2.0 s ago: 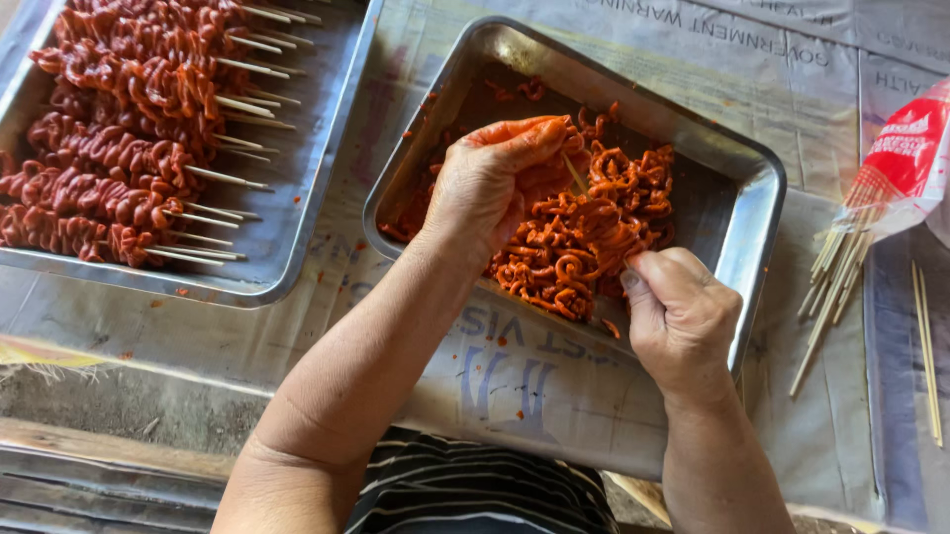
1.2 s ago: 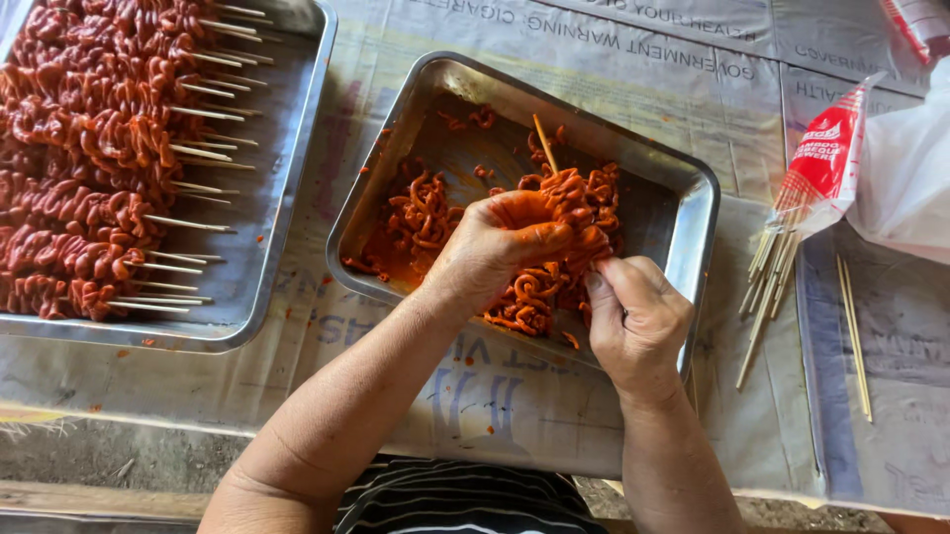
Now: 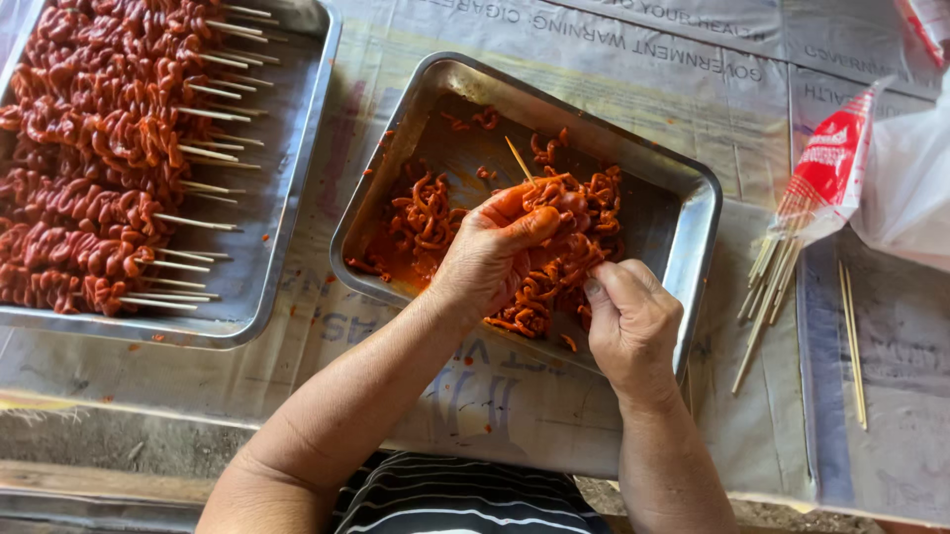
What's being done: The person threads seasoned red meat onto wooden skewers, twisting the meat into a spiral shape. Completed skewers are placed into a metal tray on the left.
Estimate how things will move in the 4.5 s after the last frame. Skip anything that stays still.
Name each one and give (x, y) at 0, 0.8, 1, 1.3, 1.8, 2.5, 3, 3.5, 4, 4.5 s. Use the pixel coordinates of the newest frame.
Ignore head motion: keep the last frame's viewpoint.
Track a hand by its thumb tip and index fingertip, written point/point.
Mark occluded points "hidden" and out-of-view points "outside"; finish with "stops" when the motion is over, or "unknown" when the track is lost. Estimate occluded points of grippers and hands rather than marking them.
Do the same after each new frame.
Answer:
wooden skewer threaded with red meat: (561, 215) (563, 228) (563, 227) (631, 210) (672, 212) (670, 213) (655, 221) (658, 217) (673, 213) (683, 214)
left hand: (543, 214)/(555, 189) (533, 195)/(551, 194) (544, 201)/(554, 199) (498, 160)/(506, 132) (513, 267)/(521, 265) (538, 182)/(553, 164) (522, 173)/(535, 157) (545, 179)/(547, 177) (527, 170)/(522, 168) (537, 135)/(545, 120)
right hand: (590, 276)/(593, 272) (594, 275)/(599, 268) (592, 279)/(597, 275) (660, 266)/(653, 274) (684, 261)/(688, 266) (687, 260)/(691, 265) (676, 270)/(681, 269) (676, 266)/(683, 262) (685, 262)/(694, 259) (695, 263)/(702, 262)

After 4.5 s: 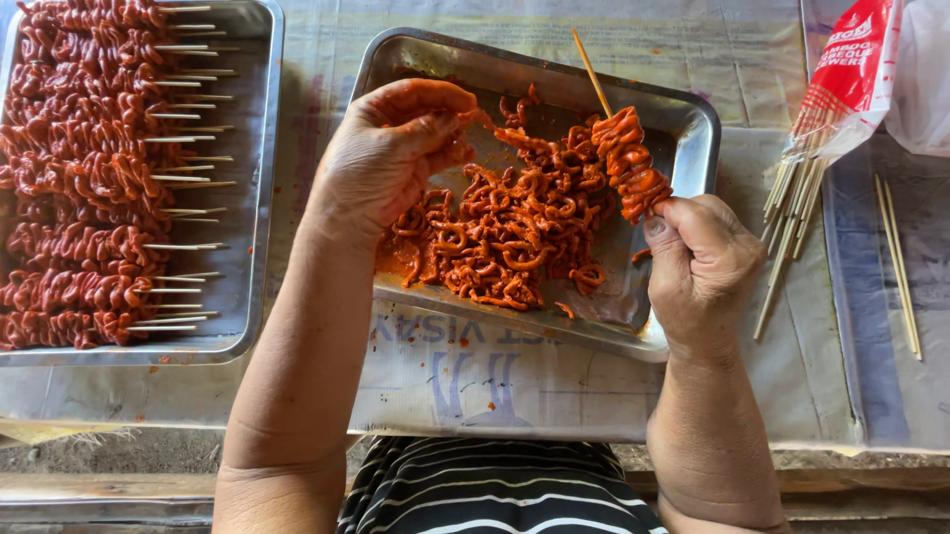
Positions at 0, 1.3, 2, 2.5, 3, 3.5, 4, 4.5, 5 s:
wooden skewer threaded with red meat: (629, 163) (515, 218) (524, 213) (518, 212) (527, 217) (530, 211) (527, 208) (531, 203) (521, 202)
strip of seasoned red meat: (478, 126) (418, 159) (461, 141) (422, 121) (426, 132) (430, 138) (427, 150) (442, 138) (439, 130)
left hand: (448, 116)/(457, 98) (397, 132)/(403, 116) (438, 135)/(439, 133) (407, 123)/(429, 118) (412, 125)/(433, 128) (420, 137)/(421, 102) (401, 130)/(413, 116) (424, 141)/(432, 116) (423, 133)/(444, 126)
right hand: (653, 213)/(660, 212) (556, 250)/(561, 247) (559, 252)/(563, 247) (556, 251)/(558, 246) (569, 246)/(571, 243) (570, 252)/(572, 245) (567, 245)/(573, 239) (569, 244)/(576, 238) (557, 244)/(564, 246)

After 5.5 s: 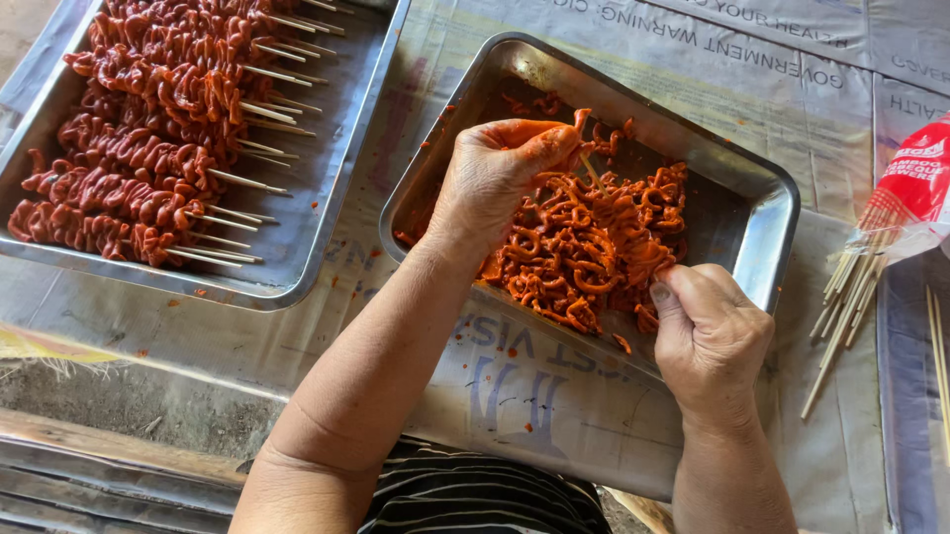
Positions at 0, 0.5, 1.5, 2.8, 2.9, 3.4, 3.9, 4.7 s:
wooden skewer threaded with red meat: (626, 233) (625, 230) (774, 199) (782, 204) (785, 205) (783, 202) (786, 202) (796, 207)
strip of seasoned red meat: (577, 136) (602, 159) hidden hidden hidden hidden hidden hidden
left hand: (566, 130)/(575, 130) (583, 162)/(589, 164) (598, 281)/(598, 277) (559, 212)/(550, 156) (572, 238)/(594, 195) (528, 193)/(572, 168) (689, 226)/(694, 225) (621, 254)/(636, 260)
right hand: (655, 277)/(665, 276) (653, 290)/(655, 286) (780, 259)/(784, 266) (789, 263)/(791, 269) (790, 267)/(797, 267) (790, 266)/(795, 269) (793, 259)/(798, 266) (799, 266)/(801, 272)

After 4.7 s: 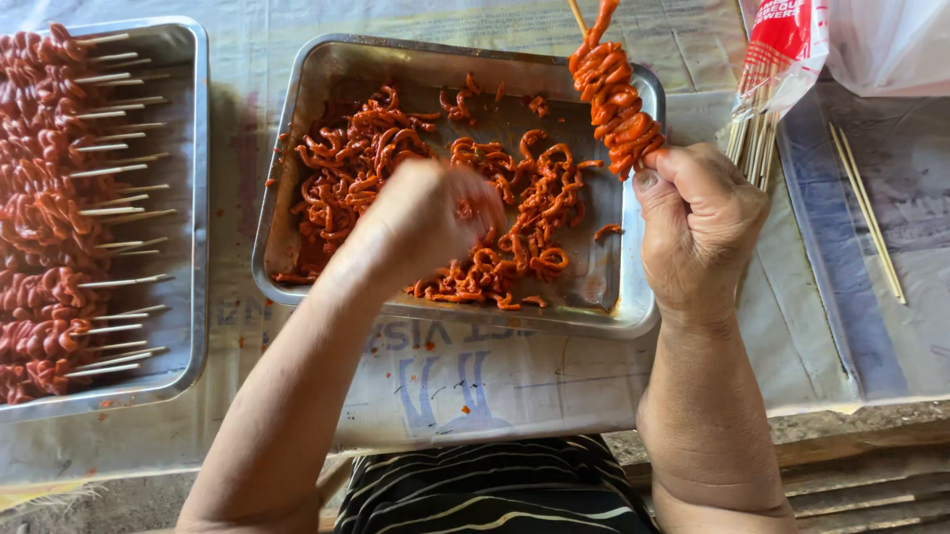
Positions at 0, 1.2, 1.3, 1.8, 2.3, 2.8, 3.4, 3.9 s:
wooden skewer threaded with red meat: (615, 107) (591, 113) (589, 116) (586, 122) (574, 115) (567, 132) (535, 144) (522, 153)
strip of seasoned red meat: hidden hidden hidden hidden hidden hidden (391, 148) (371, 156)
left hand: (483, 220)/(500, 219) (397, 97)/(407, 74) (381, 101)/(396, 57) (380, 105)/(391, 112) (360, 133)/(378, 113) (381, 146)/(391, 141) (367, 133)/(378, 115) (339, 152)/(357, 115)
right hand: (642, 167)/(647, 172) (632, 173)/(634, 171) (627, 176)/(628, 175) (625, 181)/(627, 179) (616, 180)/(619, 178) (609, 185)/(613, 182) (582, 194)/(586, 191) (572, 201)/(578, 204)

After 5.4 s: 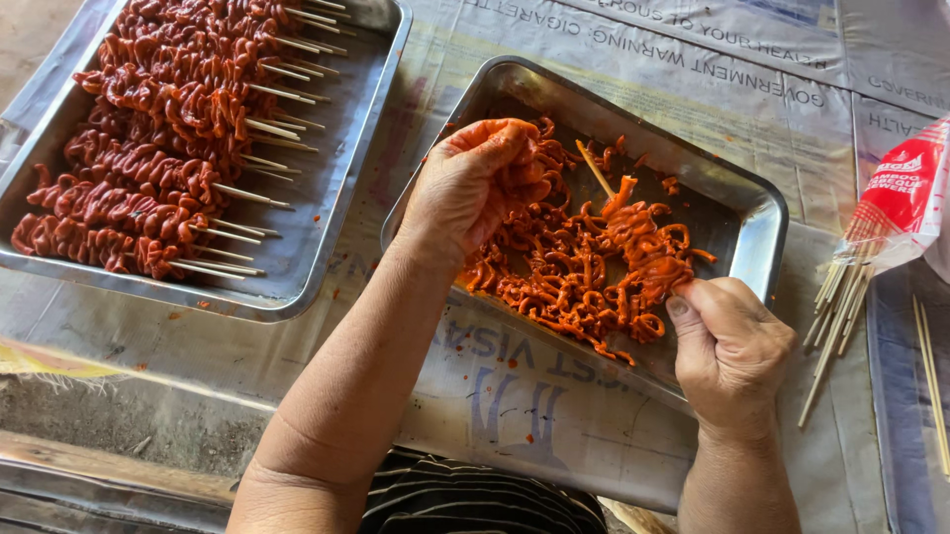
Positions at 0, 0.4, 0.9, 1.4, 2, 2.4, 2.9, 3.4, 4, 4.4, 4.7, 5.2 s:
wooden skewer threaded with red meat: (643, 243) (624, 251) (652, 240) (627, 245) (618, 247) (613, 245) (612, 244) (615, 239) (620, 244) (615, 247) (613, 248) (621, 249)
strip of seasoned red meat: (522, 153) (540, 152) (530, 171) (535, 159) (545, 161) (549, 169) (550, 168) (566, 182) (562, 160) (557, 156) (560, 164) (559, 168)
left hand: (517, 125)/(529, 126) (522, 131)/(522, 127) (537, 159)/(543, 148) (521, 135)/(523, 128) (535, 144)/(540, 132) (545, 150)/(549, 136) (547, 153)/(548, 138) (569, 168)/(570, 146) (538, 147)/(553, 144) (535, 139)/(554, 147) (542, 151)/(557, 152) (549, 157)/(564, 129)
right hand: (673, 292)/(684, 291) (663, 301)/(671, 299) (682, 289)/(687, 292) (667, 294)/(671, 292) (658, 295)/(664, 291) (657, 295)/(662, 290) (657, 295)/(660, 292) (653, 290)/(656, 287) (653, 293)/(656, 288) (650, 296)/(655, 290) (653, 293)/(660, 290) (657, 301)/(663, 294)

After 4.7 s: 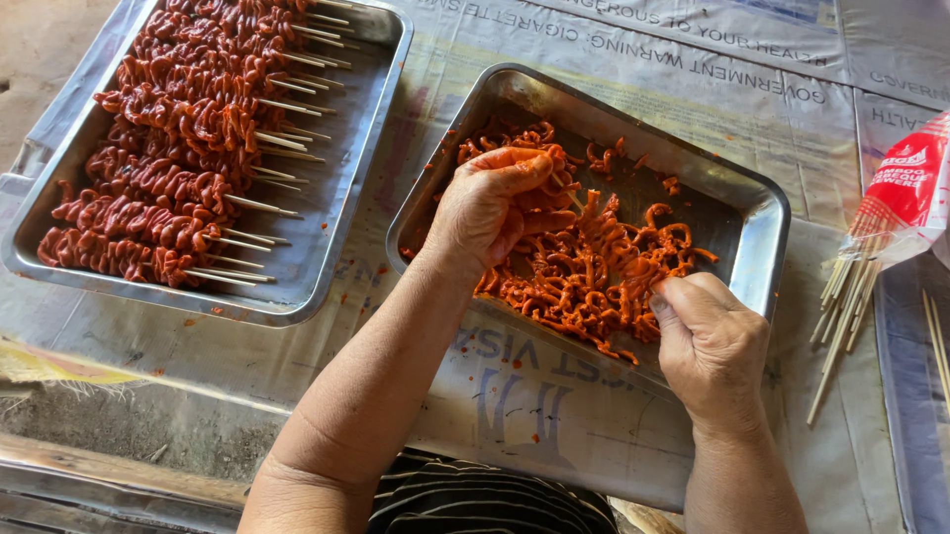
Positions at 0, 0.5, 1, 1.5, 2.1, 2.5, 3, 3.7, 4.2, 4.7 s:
wooden skewer threaded with red meat: (613, 249) (621, 250) (617, 245) (610, 244) (606, 251) (605, 252) (610, 242) (613, 246) (610, 245) (733, 203)
strip of seasoned red meat: (560, 169) (558, 173) (552, 174) (544, 170) (544, 181) (548, 181) (564, 177) (562, 186) (585, 190) hidden
left hand: (542, 157)/(556, 157) (548, 162)/(562, 135) (547, 158)/(561, 141) (531, 147)/(537, 133) (540, 155)/(540, 145) (542, 156)/(542, 148) (547, 157)/(556, 157) (545, 160)/(557, 162) (566, 173)/(581, 173) (520, 125)/(519, 110)
right hand: (654, 292)/(661, 289) (658, 300)/(663, 294) (654, 296)/(660, 291) (652, 290)/(659, 289) (649, 292)/(654, 288) (650, 294)/(654, 290) (653, 290)/(656, 285) (652, 292)/(656, 286) (644, 294)/(648, 291) (745, 277)/(748, 281)

